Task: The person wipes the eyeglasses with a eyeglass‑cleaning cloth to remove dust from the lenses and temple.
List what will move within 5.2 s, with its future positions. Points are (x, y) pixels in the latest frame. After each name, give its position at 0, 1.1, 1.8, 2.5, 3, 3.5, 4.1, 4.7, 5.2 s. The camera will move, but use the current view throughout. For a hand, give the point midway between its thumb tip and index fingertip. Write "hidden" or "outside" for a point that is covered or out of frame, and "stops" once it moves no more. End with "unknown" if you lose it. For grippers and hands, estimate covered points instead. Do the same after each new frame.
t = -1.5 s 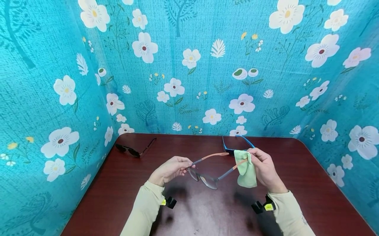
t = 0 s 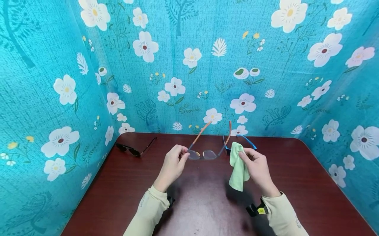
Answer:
clear-lens eyeglasses with orange temples: (201, 155) (210, 154) (208, 154) (213, 154) (213, 153) (211, 149) (217, 151) stops
light green cleaning cloth: (238, 167) (220, 156) (222, 184) (225, 183) (222, 179) (216, 183) (217, 183) (217, 191) (218, 187)
left hand: (192, 154) (200, 156) (199, 156) (203, 156) (202, 156) (203, 157) (208, 160) stops
right hand: (242, 151) (223, 162) (220, 159) (225, 158) (223, 153) (214, 159) (212, 157) (210, 164) (212, 161)

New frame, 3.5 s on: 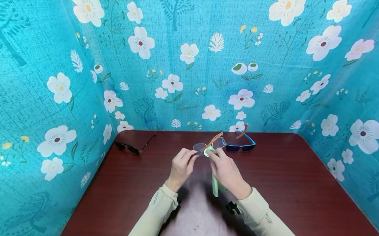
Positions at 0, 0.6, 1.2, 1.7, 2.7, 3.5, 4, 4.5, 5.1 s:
clear-lens eyeglasses with orange temples: (209, 146) (215, 148) (214, 148) (214, 148) (203, 144) (204, 152) (204, 154) (205, 155) (203, 157)
light green cleaning cloth: (214, 180) (215, 180) (216, 188) (216, 184) (217, 182) (214, 173) (213, 172) (217, 174) (228, 172)
left hand: (201, 154) (206, 157) (204, 155) (205, 157) (201, 152) (206, 156) (206, 157) (209, 159) (203, 157)
right hand: (212, 156) (210, 154) (208, 161) (211, 157) (213, 161) (214, 155) (212, 157) (216, 159) (225, 157)

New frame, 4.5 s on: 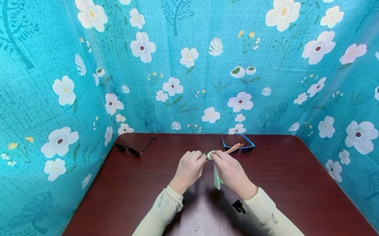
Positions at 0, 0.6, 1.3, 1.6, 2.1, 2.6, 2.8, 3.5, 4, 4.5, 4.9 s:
clear-lens eyeglasses with orange temples: (205, 156) (203, 158) (204, 158) (199, 158) (202, 161) (198, 161) (197, 162) (186, 167) (179, 160) (175, 157) (172, 157)
light green cleaning cloth: (217, 174) (228, 172) (221, 175) (227, 171) (219, 174) (225, 168) (227, 166) (232, 158) (236, 163) stops
left hand: (209, 159) (203, 158) (204, 159) (201, 159) (203, 161) (198, 160) (195, 159) (180, 153) (170, 151) (164, 152) (161, 155)
right hand: (216, 159) (225, 158) (219, 161) (224, 157) (220, 159) (227, 157) (231, 153) (244, 148) (248, 152) stops

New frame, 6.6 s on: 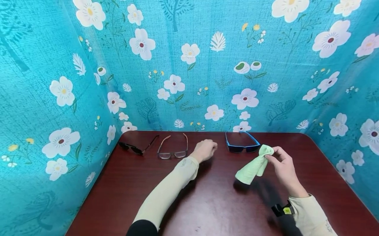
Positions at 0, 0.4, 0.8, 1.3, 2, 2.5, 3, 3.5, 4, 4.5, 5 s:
light green cleaning cloth: (254, 167) (255, 170) (254, 171) (254, 172) (254, 171) (257, 174) (258, 177) (251, 170) (250, 169) (249, 165) (249, 169)
blue sunglasses: (243, 148) (243, 148) (242, 147) (242, 149) (241, 145) (230, 138) (219, 138) (220, 142) (220, 145) stops
left hand: (218, 150) (229, 146) (232, 147) (232, 150) (233, 144) (219, 141) (208, 142) (207, 145) (206, 147) (207, 148) (209, 148)
right hand: (270, 153) (269, 156) (267, 156) (267, 158) (270, 155) (267, 153) (259, 156) (262, 153) (259, 152) (262, 148) (253, 145)

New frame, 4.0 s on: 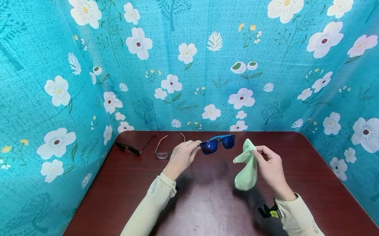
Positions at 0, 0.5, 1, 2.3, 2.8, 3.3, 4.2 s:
light green cleaning cloth: (247, 167) (246, 164) (246, 168) (220, 179) (220, 175) (222, 178) (220, 176)
blue sunglasses: (219, 144) (219, 144) (221, 144) (225, 144) (226, 143) (223, 145) (226, 147)
left hand: (204, 146) (205, 147) (207, 148) (211, 150) (213, 152) (210, 151) (210, 151)
right hand: (256, 151) (259, 147) (250, 143) (219, 159) (220, 154) (224, 156) (221, 157)

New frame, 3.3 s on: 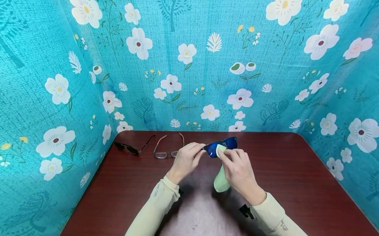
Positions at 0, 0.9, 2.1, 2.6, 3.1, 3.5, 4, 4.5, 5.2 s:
light green cleaning cloth: (221, 176) (219, 174) (243, 163) (232, 171) (230, 171) (237, 166) (230, 173) (234, 172) (230, 172)
blue sunglasses: (223, 144) (225, 146) (214, 147) (220, 150) (222, 150) (220, 147) (223, 151) (221, 148) (223, 151)
left hand: (210, 150) (209, 151) (199, 149) (204, 152) (206, 153) (204, 150) (207, 154) (204, 151) (206, 155)
right hand: (223, 155) (220, 156) (253, 145) (234, 152) (234, 151) (238, 152) (232, 155) (236, 155) (238, 151)

